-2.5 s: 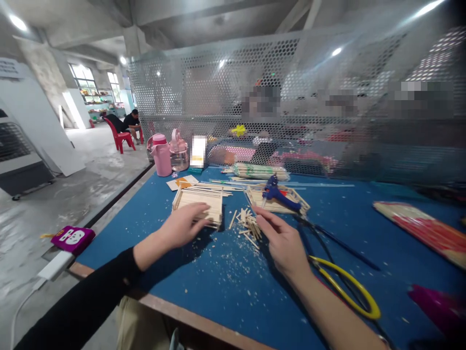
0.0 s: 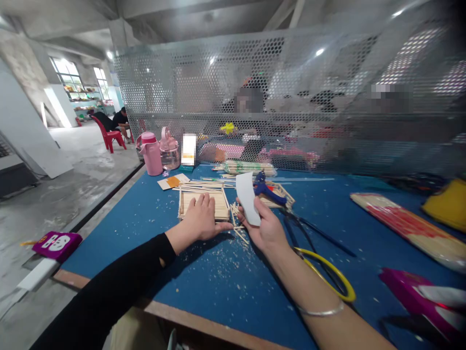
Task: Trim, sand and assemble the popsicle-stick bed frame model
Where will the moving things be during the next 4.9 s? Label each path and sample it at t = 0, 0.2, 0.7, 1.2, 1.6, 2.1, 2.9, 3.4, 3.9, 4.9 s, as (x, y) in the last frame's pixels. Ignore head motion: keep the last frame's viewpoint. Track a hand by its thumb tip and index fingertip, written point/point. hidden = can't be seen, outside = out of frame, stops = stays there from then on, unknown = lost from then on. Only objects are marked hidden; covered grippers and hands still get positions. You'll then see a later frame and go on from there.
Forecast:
wooden stick bed frame model: (205, 203) (205, 205) (205, 205) (203, 204) (201, 204) (203, 195) (200, 189) (160, 210) (178, 211) (206, 213)
sandpaper sheet with orange-marked back: (248, 198) (248, 200) (241, 201) (241, 201) (240, 195) (232, 181) (228, 186) (223, 186) (219, 183) (223, 180)
left hand: (234, 226)/(215, 199) (227, 217)/(220, 199) (186, 200)/(179, 213) (180, 206)/(182, 207) (188, 211)/(189, 212) (195, 211)/(195, 192) (215, 207)/(210, 194) (206, 241)/(205, 235) unknown
right hand: (252, 196)/(247, 195) (251, 197)/(246, 196) (244, 197)/(240, 197) (244, 197)/(240, 197) (243, 192)/(238, 191) (234, 178)/(228, 176) (231, 182)/(222, 183) (225, 185)/(225, 187) (221, 182)/(221, 185) (228, 193)/(225, 185)

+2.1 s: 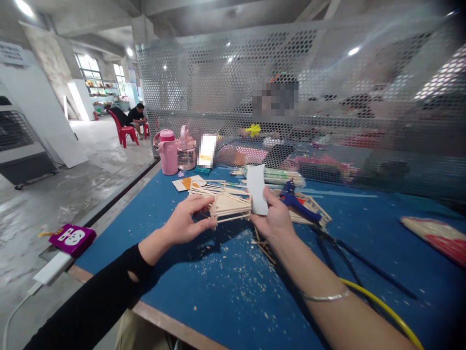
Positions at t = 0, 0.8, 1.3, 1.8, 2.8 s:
wooden stick bed frame model: (227, 204) (226, 199) (181, 218) (199, 220) (228, 224)
sandpaper sheet with orange-marked back: (257, 190) (253, 196) (248, 195) (245, 192) (254, 190)
left hand: (217, 222)/(218, 200) (248, 223)/(236, 204) (235, 263)/(233, 254) unknown
right hand: (260, 186)/(253, 184) (257, 191)/(246, 191) (251, 194)/(249, 196) (248, 191)/(246, 193) (260, 206)/(254, 196)

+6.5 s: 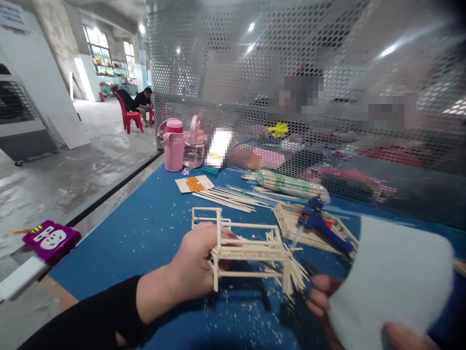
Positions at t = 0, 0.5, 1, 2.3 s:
wooden stick bed frame model: (244, 250) (222, 235) hidden (214, 223)
sandpaper sheet with orange-marked back: hidden (389, 300) (255, 265) (211, 252)
left hand: (239, 255)/(246, 250) (228, 245)/(232, 237) unknown

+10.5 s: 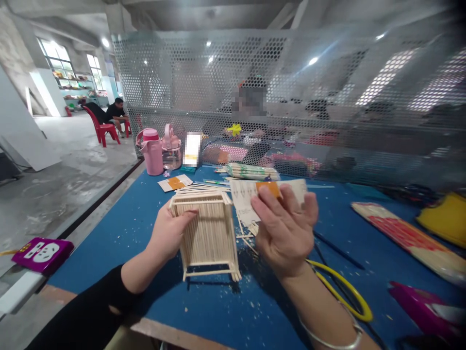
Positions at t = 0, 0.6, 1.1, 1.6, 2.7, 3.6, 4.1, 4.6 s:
wooden stick bed frame model: (207, 236) (212, 245) (195, 222) (188, 199) (194, 211) (204, 210) stops
sandpaper sheet with orange-marked back: (268, 197) (239, 212) (217, 209) (300, 187) (268, 198) (231, 218) stops
left hand: (199, 207)/(197, 196) (203, 211)/(201, 199) (214, 221)/(207, 199) (202, 205)/(208, 204) (203, 219)/(201, 206) (175, 217)/(177, 217) (177, 224)/(178, 225) (182, 215)/(182, 214)
right hand: (254, 219)/(242, 208) (253, 217)/(235, 208) (226, 235)/(205, 222) (297, 197)/(285, 187) (267, 203)/(259, 197) (236, 214)/(235, 208) stops

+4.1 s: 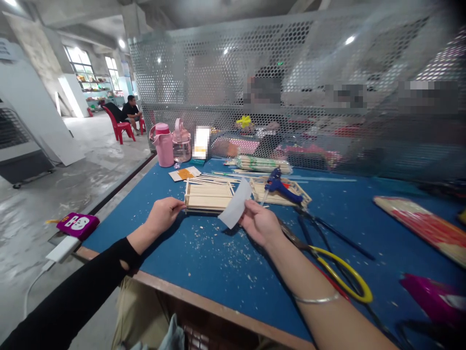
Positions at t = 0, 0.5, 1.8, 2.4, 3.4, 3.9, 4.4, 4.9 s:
wooden stick bed frame model: (210, 195) (210, 195) (209, 195) (213, 190) (208, 200) (202, 201) (208, 211) (204, 212)
sandpaper sheet with orange-marked back: (236, 204) (235, 204) (236, 203) (247, 196) (275, 182) (268, 192) (267, 193) (268, 197)
left hand: (184, 207)/(186, 209) (189, 200)/(189, 199) (184, 195)/(185, 197) (189, 198)/(189, 187) (201, 224)/(196, 197) (196, 219)/(186, 190) (206, 202)/(212, 205) (185, 188)/(189, 184)
right hand: (241, 201)/(240, 197) (241, 201)/(241, 196) (241, 202)/(241, 196) (254, 194)/(250, 183) (281, 180)/(270, 173) (275, 189)/(272, 183) (273, 189)/(272, 185) (265, 193)/(262, 193)

